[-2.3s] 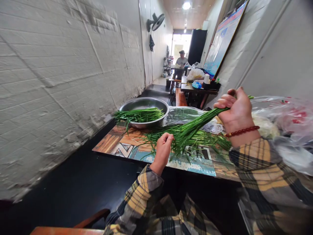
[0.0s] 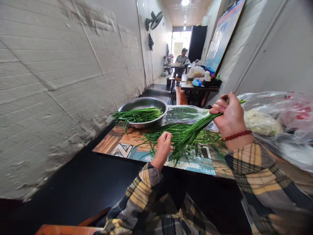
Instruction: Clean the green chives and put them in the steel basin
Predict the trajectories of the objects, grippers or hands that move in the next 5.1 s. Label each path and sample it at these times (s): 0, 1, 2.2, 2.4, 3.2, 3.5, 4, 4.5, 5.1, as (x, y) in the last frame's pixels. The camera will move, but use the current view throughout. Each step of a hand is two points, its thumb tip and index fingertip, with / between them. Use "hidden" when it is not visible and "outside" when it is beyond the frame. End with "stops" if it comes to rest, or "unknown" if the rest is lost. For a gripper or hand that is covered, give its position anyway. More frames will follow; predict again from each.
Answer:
large bunch of green chives: (201, 125) (157, 127) (171, 131) (175, 131) (180, 131) (177, 130) (182, 130) (175, 129) (176, 129)
left hand: (171, 132)/(173, 138) (148, 110)/(151, 115) (161, 112)/(163, 119) (165, 111)/(167, 118) (172, 111)/(173, 119) (167, 110)/(170, 118) (171, 112)/(174, 117) (163, 109)/(166, 117) (161, 111)/(164, 117)
right hand: (229, 92)/(223, 99) (200, 118)/(195, 119) (182, 136)/(183, 141) (180, 138)/(181, 143) (190, 136)/(189, 141) (198, 134)/(198, 141) (192, 139)/(192, 143) (203, 143)/(203, 147) (195, 141)/(196, 144)

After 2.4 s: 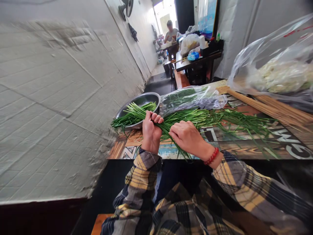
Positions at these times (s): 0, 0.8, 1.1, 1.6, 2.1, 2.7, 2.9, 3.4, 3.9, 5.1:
large bunch of green chives: (163, 127) (169, 124) (167, 124) (172, 123) (165, 123) (165, 124) (160, 125) (161, 122) (160, 124) (163, 125)
left hand: (147, 108)/(151, 116) (155, 106)/(158, 114) (151, 107)/(154, 114) (156, 106)/(159, 112) (147, 107)/(151, 114) (146, 109)/(149, 115) (143, 111)/(145, 117) (143, 107)/(145, 114) (141, 109)/(144, 115) (146, 109)/(149, 116)
right hand: (170, 133)/(174, 137) (181, 127)/(182, 133) (188, 123)/(191, 131) (184, 129)/(186, 134) (199, 130)/(201, 134) (188, 131)/(192, 133) (193, 127)/(197, 132) (193, 120)/(175, 137) (185, 147)/(183, 151) (193, 133)/(187, 128)

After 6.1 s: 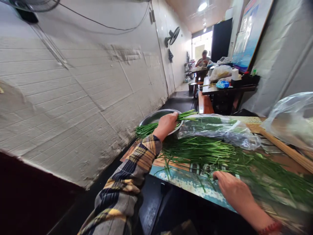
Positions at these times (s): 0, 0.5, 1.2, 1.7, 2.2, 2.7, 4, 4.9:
large bunch of green chives: (169, 122) (157, 128) hidden hidden hidden hidden hidden hidden
left hand: (176, 120)/(177, 119) (175, 133)/(175, 131) (205, 148)/(206, 145) (204, 147)/(205, 146) (205, 145)/(207, 147) (203, 148)/(205, 137) (203, 148)/(202, 147) (206, 145)/(208, 140)
right hand: (221, 179)/(215, 179) (221, 180)/(215, 179) (218, 174)/(211, 171) (225, 146)/(218, 141) (217, 141)/(214, 138) (211, 147)/(208, 144) (222, 138)/(217, 136) (226, 130)/(227, 127)

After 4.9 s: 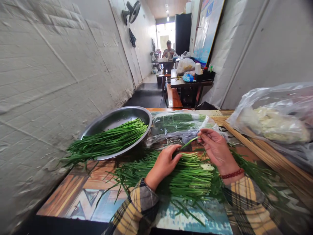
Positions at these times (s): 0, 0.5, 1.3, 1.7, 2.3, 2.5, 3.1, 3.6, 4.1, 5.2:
small bunch of chive stalks: (188, 144) (208, 137) (191, 122) (182, 140) (181, 142) (180, 146) (179, 150) (180, 148) (181, 149) (178, 148)
left hand: (181, 155)/(182, 147) (182, 159)/(184, 151) (169, 126)/(171, 122) unknown
right hand: (202, 135)/(202, 131) (232, 124)/(238, 123) (222, 127)/(224, 124) (197, 137)/(196, 134) (190, 141)/(190, 137) (189, 143)/(187, 139) (183, 149)/(181, 150) (194, 141)/(190, 136) (190, 142)/(190, 146) (188, 146)/(188, 149)

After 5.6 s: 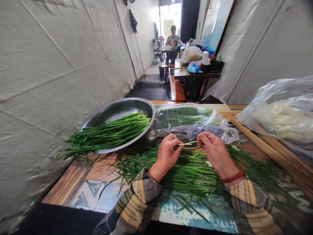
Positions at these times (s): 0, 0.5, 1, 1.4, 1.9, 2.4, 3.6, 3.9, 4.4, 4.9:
small bunch of chive stalks: (184, 144) (186, 145) (176, 138) (174, 135) (174, 137) (181, 145) (184, 146) (179, 143) (182, 146) (184, 145)
left hand: (183, 145)/(184, 148) (185, 146)/(186, 147) (175, 140)/(177, 144) (172, 137)/(176, 138) (175, 136)/(178, 139) (185, 144)/(187, 145) (186, 145)/(185, 150) (183, 142)/(183, 148) (188, 147)/(186, 152) (188, 146)/(184, 153)
right hand: (200, 135)/(198, 138) (190, 144)/(189, 148) (201, 135)/(198, 139) (196, 147)/(195, 148) (199, 137)/(198, 136) (198, 138)/(197, 136) (192, 140)/(190, 141) (202, 133)/(198, 136) (192, 139)/(191, 139) (194, 137)/(191, 144)

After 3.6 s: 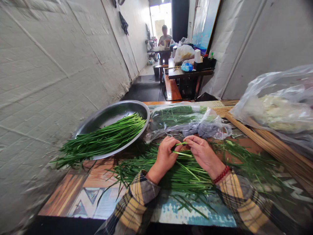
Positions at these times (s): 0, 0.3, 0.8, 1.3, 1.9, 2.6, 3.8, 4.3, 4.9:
right hand: (187, 140)/(186, 140) (196, 132)/(193, 135) (187, 138)/(186, 138) (189, 136)/(186, 143) (186, 141)/(185, 145) (186, 140)/(186, 145) (184, 140)/(184, 143) (186, 140)/(185, 140) (188, 136)/(186, 139)

